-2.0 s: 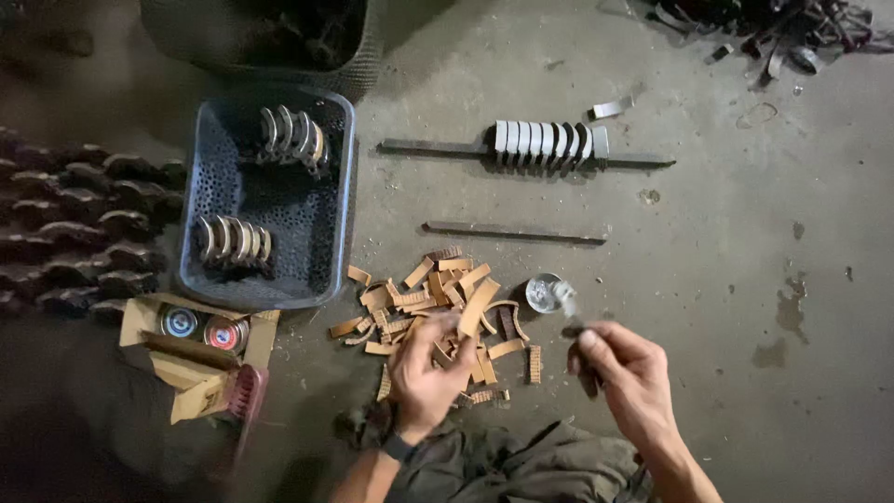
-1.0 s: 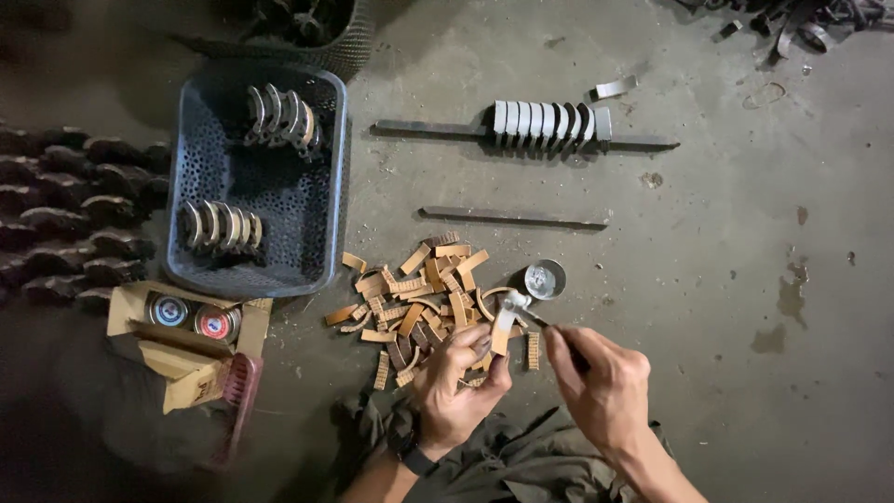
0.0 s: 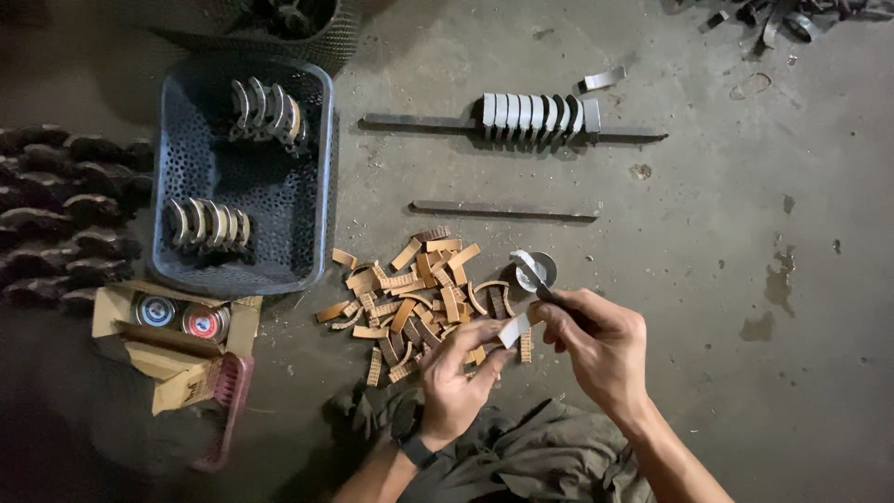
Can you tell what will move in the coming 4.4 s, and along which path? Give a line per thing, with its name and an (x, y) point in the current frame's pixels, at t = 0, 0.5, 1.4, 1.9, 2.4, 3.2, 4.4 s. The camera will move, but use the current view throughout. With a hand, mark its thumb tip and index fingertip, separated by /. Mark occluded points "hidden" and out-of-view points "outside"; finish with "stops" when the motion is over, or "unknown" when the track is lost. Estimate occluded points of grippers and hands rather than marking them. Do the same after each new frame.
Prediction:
metal glue spatula with dark handle: (545, 291) (532, 327) (591, 289) (585, 319) (581, 305) (545, 328) (536, 328)
curved tan brake lining: (518, 326) (499, 311) (478, 280) (559, 37) (548, 67) stops
curved tan brake lining: hidden hidden hidden hidden hidden (408, 304) (496, 321)
left hand: (510, 359)/(492, 321) (494, 344)/(470, 337) (466, 307)/(456, 285) (555, 32)/(552, 26) (478, 167)/(470, 147) (415, 318)/(412, 293) (497, 355)/(476, 343)
right hand: (545, 311)/(540, 300) (545, 339)/(533, 342) (604, 302)/(599, 295) (589, 326)/(593, 318) (583, 311)/(590, 302) (548, 340)/(554, 324) (547, 341)/(545, 337)

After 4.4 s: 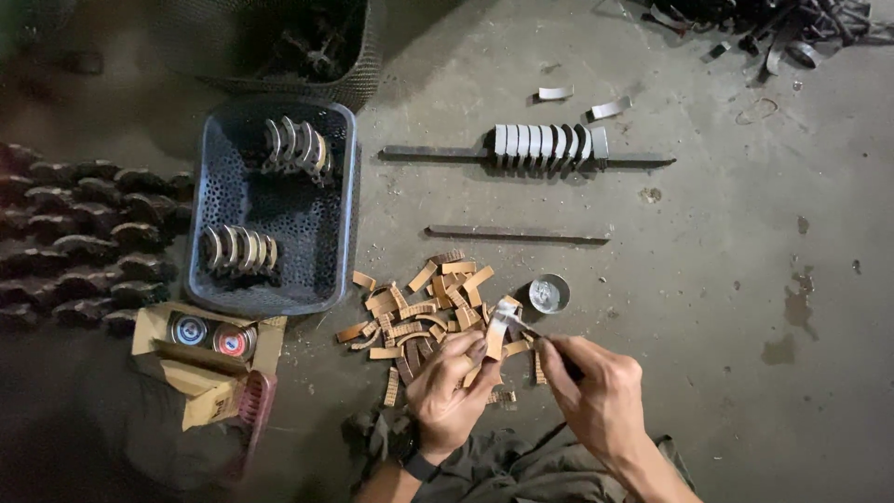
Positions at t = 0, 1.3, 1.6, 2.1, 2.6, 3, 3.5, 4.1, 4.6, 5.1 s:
metal glue spatula with dark handle: (536, 334) (547, 300) (523, 358) (530, 352) (599, 315) (573, 333) (579, 321) (553, 320) (542, 330) (548, 357)
curved tan brake lining: (499, 328) (515, 339) (508, 330) (499, 336) (489, 315) (542, 87) (555, 117) stops
curved tan brake lining: (384, 352) (384, 352) (384, 352) (384, 352) (384, 352) (384, 352) (384, 352) (369, 369) (366, 372) (502, 321)
left hand: (500, 360)/(479, 348) (499, 371)/(484, 350) (499, 368)/(477, 352) (495, 369)/(471, 359) (472, 335)/(463, 318) (528, 87)/(526, 73) (501, 131)/(497, 119) (362, 383)/(359, 376) (363, 391)/(354, 381) (498, 357)/(475, 341)
right hand: (547, 347)/(545, 343) (556, 320)/(544, 314) (532, 368)/(522, 377) (540, 368)/(539, 354) (610, 332)/(601, 325) (580, 343)/(577, 343) (583, 326)/(586, 316) (553, 326)/(562, 317) (543, 340)/(550, 329) (560, 363)/(553, 386)

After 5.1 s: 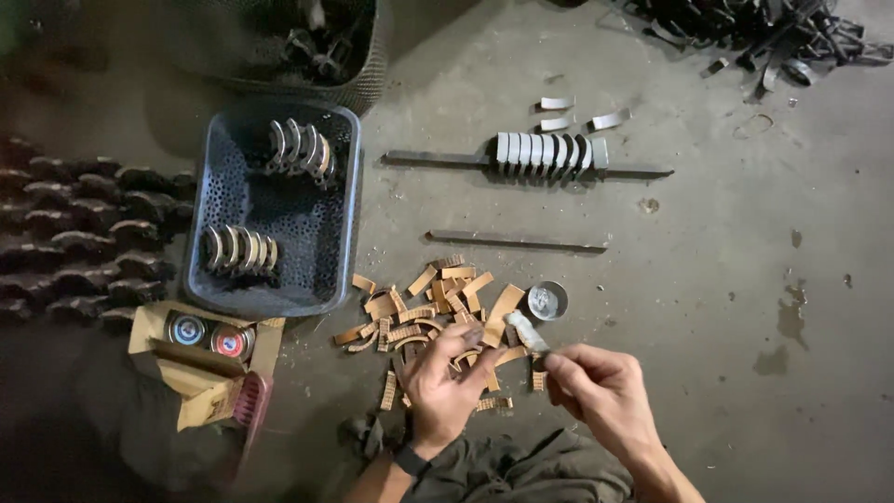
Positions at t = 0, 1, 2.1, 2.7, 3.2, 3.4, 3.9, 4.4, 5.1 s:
metal glue spatula with dark handle: (543, 351) (600, 307) (532, 344) (555, 326) (591, 325) (594, 338) (596, 323) (548, 332) (506, 341)
curved tan brake lining: (500, 314) (504, 327) (501, 325) (512, 330) (518, 87) (561, 61) (553, 85) stops
left hand: (496, 349)/(474, 333) (486, 354)/(474, 330) (495, 359)/(480, 349) (503, 363)/(485, 351) (503, 96)/(500, 84) (554, 62)/(547, 53) (501, 143)/(496, 128) (437, 348)/(437, 343) (439, 356)/(441, 343)
right hand: (555, 357)/(547, 379) (609, 324)/(597, 320) (541, 352)/(539, 372) (567, 339)/(564, 335) (602, 338)/(594, 342) (603, 349)/(599, 351) (605, 333)/(600, 326) (547, 342)/(556, 329) (514, 355)/(511, 338)

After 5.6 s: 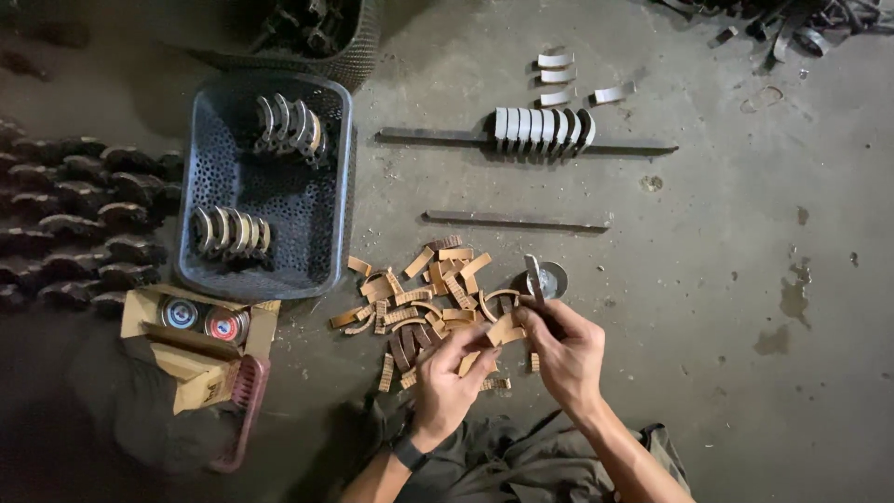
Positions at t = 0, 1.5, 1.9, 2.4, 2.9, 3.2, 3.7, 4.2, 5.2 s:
metal glue spatula with dark handle: (538, 295) (575, 297) (504, 315) (549, 294) (543, 325) (532, 328) (595, 306) (609, 303) (549, 328)
curved tan brake lining: (504, 328) (487, 322) (498, 363) (505, 324) (489, 312) (501, 322) (551, 201) (635, 81) (605, 88)
left hand: (495, 351)/(489, 323) (475, 349)/(461, 332) (492, 337)/(507, 317) (492, 356)/(481, 337) (484, 345)/(460, 338) (496, 356)/(473, 346) (511, 228)/(510, 206) (617, 87)/(613, 73) (467, 352)/(466, 352)
right hand: (525, 313)/(523, 302) (585, 311)/(576, 307) (516, 337)/(507, 323) (562, 314)/(548, 311) (554, 333)/(549, 332) (543, 341)/(542, 339) (604, 321)/(595, 315) (617, 315)/(608, 314) (555, 343)/(560, 333)

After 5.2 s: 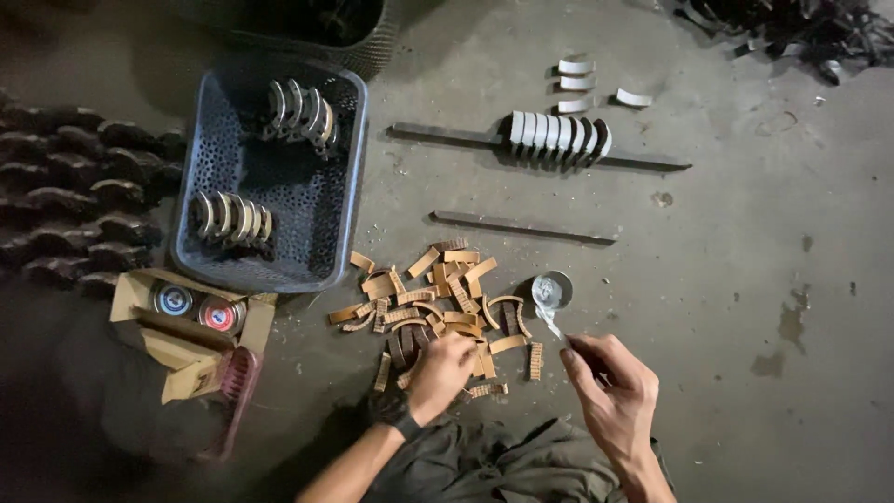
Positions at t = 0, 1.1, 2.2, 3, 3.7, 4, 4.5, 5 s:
metal glue spatula with dark handle: (563, 338) (524, 344) (512, 331) (514, 353) (557, 324) (627, 318) (597, 325) (597, 312)
curved tan brake lining: hidden (498, 320) (493, 385) (496, 329) (505, 331) (514, 236) (634, 69) (636, 85)
left hand: (472, 353)/(471, 352) (493, 357)/(474, 344) (487, 344)/(509, 324) (489, 365)/(471, 349) (496, 362)/(476, 347) (503, 252)/(498, 232) (630, 66)/(630, 56) (563, 135)/(562, 127)
right hand: (569, 353)/(574, 343) (534, 356)/(525, 367) (522, 362)/(512, 335) (526, 367)/(517, 375) (569, 341)/(566, 338) (635, 335)/(624, 330) (604, 335)/(595, 339) (603, 325)/(601, 315)

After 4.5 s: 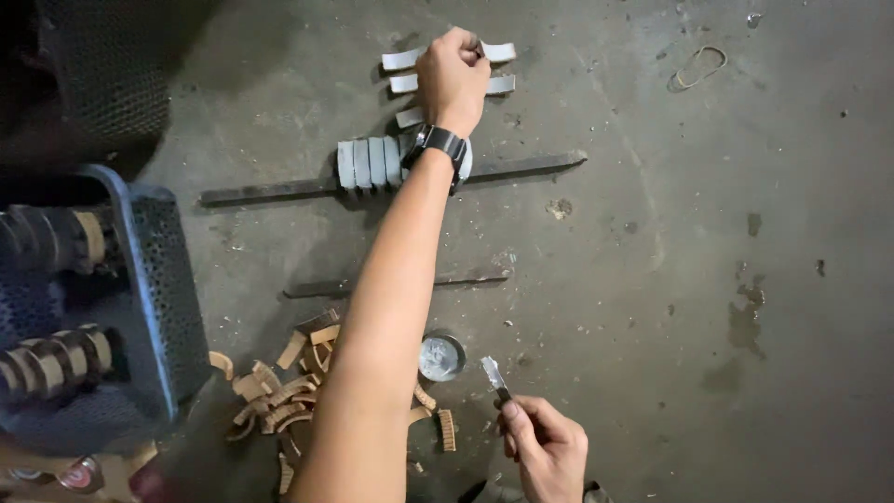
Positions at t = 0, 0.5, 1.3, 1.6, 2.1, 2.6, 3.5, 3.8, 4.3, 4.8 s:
metal glue spatula with dark handle: (503, 393) (468, 416) (392, 500) outside (383, 467) (389, 483) outside (429, 473) (364, 469) outside
curved tan brake lining: (494, 52) (503, 72) stops
curved tan brake lining: hidden hidden hidden (370, 443) (342, 499) outside outside outside outside (330, 495)
left hand: (480, 55)/(477, 43) (380, 200)/(381, 184) (399, 462)/(375, 440) (365, 463)/(360, 460) outside outside outside outside outside/(318, 496) outside
right hand: (510, 406)/(504, 410) (475, 435)/(474, 419) outside/(402, 495) outside/(402, 499) (381, 495)/(384, 472) outside/(391, 496) outside (436, 502)/(430, 484) outside/(372, 480) outside

